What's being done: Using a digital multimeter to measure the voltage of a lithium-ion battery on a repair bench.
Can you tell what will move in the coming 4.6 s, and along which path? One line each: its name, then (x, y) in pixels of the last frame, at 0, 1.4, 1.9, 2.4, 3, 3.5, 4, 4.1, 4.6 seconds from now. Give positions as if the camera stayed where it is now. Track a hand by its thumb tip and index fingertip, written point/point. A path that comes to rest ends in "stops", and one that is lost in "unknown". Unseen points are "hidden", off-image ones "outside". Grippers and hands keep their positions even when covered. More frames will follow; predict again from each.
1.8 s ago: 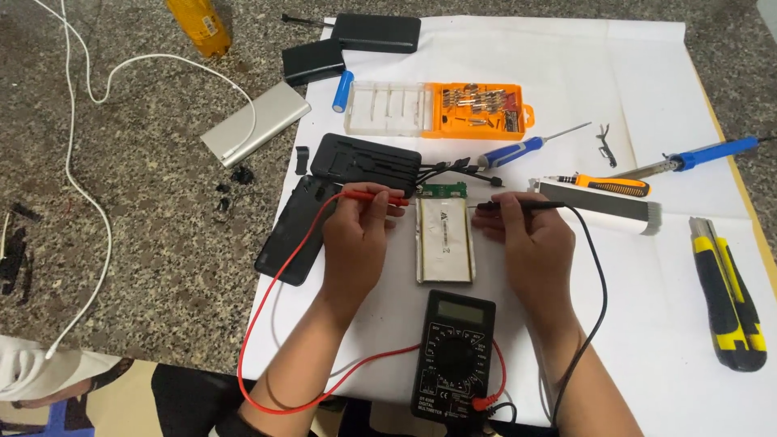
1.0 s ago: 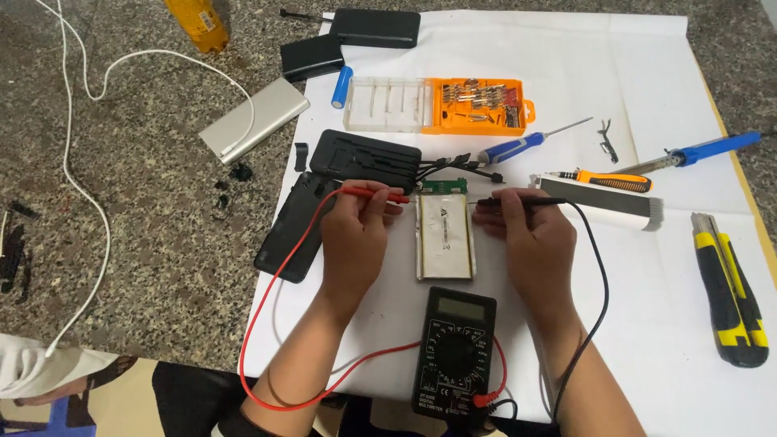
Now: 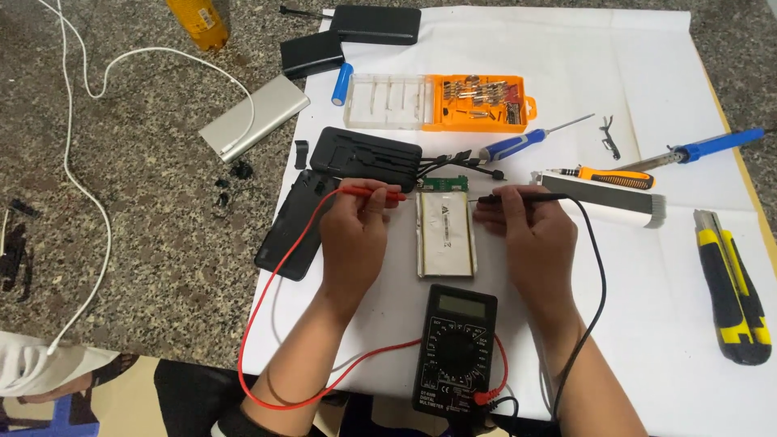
red multimeter probe: (374, 193) (380, 194) (378, 195) (378, 197) (379, 198) (382, 206) stops
left hand: (381, 186)/(385, 186) (387, 189)/(390, 189) (386, 189)/(388, 188) (388, 191)/(388, 189) (407, 201)/(395, 190) (413, 205)/(411, 198) (413, 208)/(413, 195) (413, 206)/(411, 194) (410, 210)/(415, 207)
right hand: (510, 188)/(492, 196) (506, 191)/(491, 198) (511, 192)/(494, 204) (507, 193)/(495, 203) (474, 208)/(492, 208) stops

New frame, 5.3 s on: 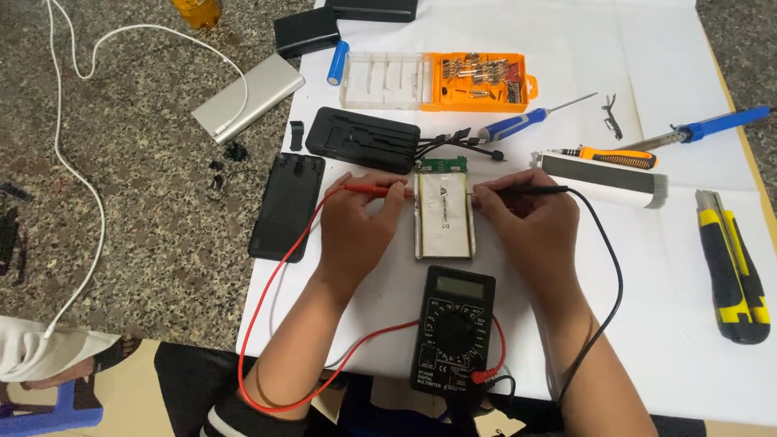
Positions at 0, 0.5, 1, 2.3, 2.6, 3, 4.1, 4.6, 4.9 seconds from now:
left hand: (404, 182)/(404, 179) (410, 179)/(409, 181) (413, 182)/(407, 183) (411, 191)/(406, 193) stops

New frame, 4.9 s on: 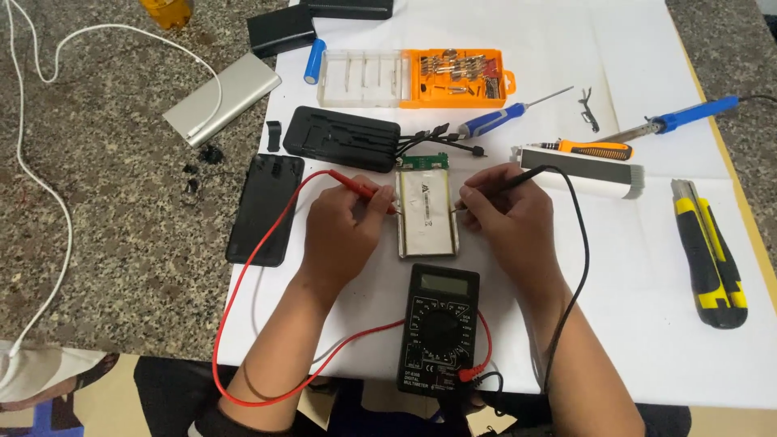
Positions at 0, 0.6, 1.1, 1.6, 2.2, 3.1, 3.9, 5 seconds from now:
red multimeter probe: (361, 189) (360, 189) (361, 187) (353, 286) (411, 353) (398, 355) (352, 124) (363, 128)
black multimeter probe: (504, 185) (503, 185) (506, 184) (540, 227) (496, 251) (507, 266) (514, 136) (470, 169)
left hand: (389, 184)/(387, 192) (391, 185)/(388, 191) (389, 183)/(386, 190) (366, 270)/(374, 296) (447, 345)/(454, 330) (443, 349)/(462, 343) (372, 72)/(370, 56) (370, 138)/(381, 100)
right hand: (463, 191)/(466, 187) (464, 190)/(466, 187) (464, 190)/(471, 185) (519, 207)/(504, 188) (490, 229)/(452, 228) (531, 239)/(473, 255) (574, 74)/(517, 119) (430, 186)/(429, 152)

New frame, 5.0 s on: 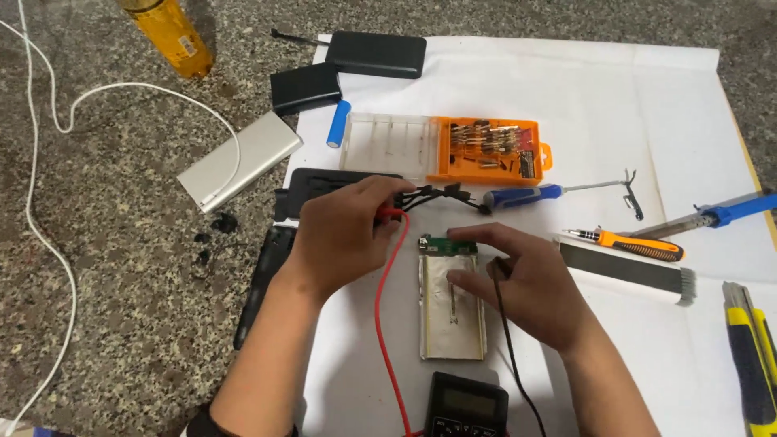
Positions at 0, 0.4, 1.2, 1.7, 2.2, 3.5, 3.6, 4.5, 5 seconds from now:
red multimeter probe: (386, 214) (356, 223) (404, 249) (423, 263) (424, 271) (430, 280) stops
black multimeter probe: (500, 265) (573, 260) (522, 274) (518, 282) stops
left hand: (393, 223)/(408, 186) (355, 175)/(379, 214) (395, 185)/(456, 253) (436, 202)/(425, 290) (458, 217)/(420, 280) (476, 235)/(424, 297) stops
right hand: (456, 279)/(455, 238) (639, 182)/(585, 230) (560, 185)/(538, 253) (530, 192)/(530, 254) (527, 192)/(526, 252) stops

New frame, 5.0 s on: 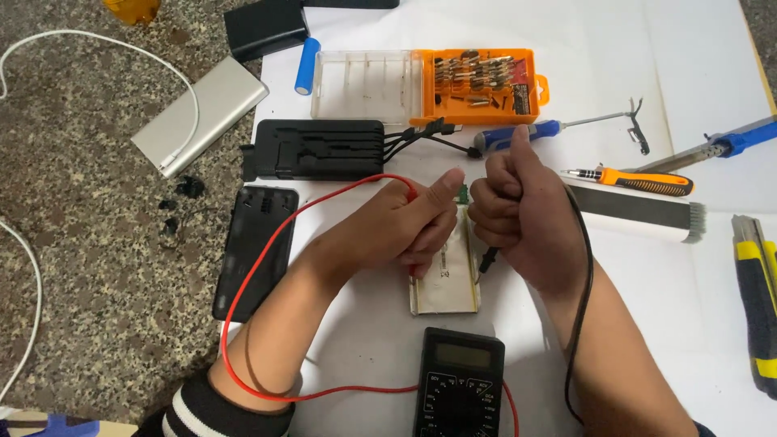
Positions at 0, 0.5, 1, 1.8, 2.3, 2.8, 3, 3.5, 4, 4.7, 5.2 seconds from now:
red multimeter probe: (415, 231) (414, 231) (415, 232) (415, 232) (414, 229) (416, 229) (390, 198) (371, 184) (415, 210) (423, 194) (419, 191)
black multimeter probe: (507, 229) (506, 231) (507, 230) (506, 230) (506, 227) (507, 227) (517, 222) (513, 230) (522, 234) (527, 256) (527, 257)
left hand: (467, 174)/(412, 245) (466, 173)/(411, 243) (464, 172)/(411, 243) (466, 172)/(412, 244) (465, 170)/(411, 241) (465, 169)/(414, 241) (405, 119)/(393, 197) (440, 176)/(403, 186) (450, 278)/(447, 180) (433, 195)/(445, 180) (422, 197)/(443, 178)
right hand: (517, 125)/(515, 192) (519, 124)/(515, 191) (515, 125)/(515, 192) (517, 125)/(515, 194) (515, 126)/(515, 193) (515, 124)/(516, 192) (529, 120)/(524, 185) (464, 171)/(465, 177) (485, 148)/(462, 177) (449, 223)/(461, 175) (440, 227)/(450, 181)

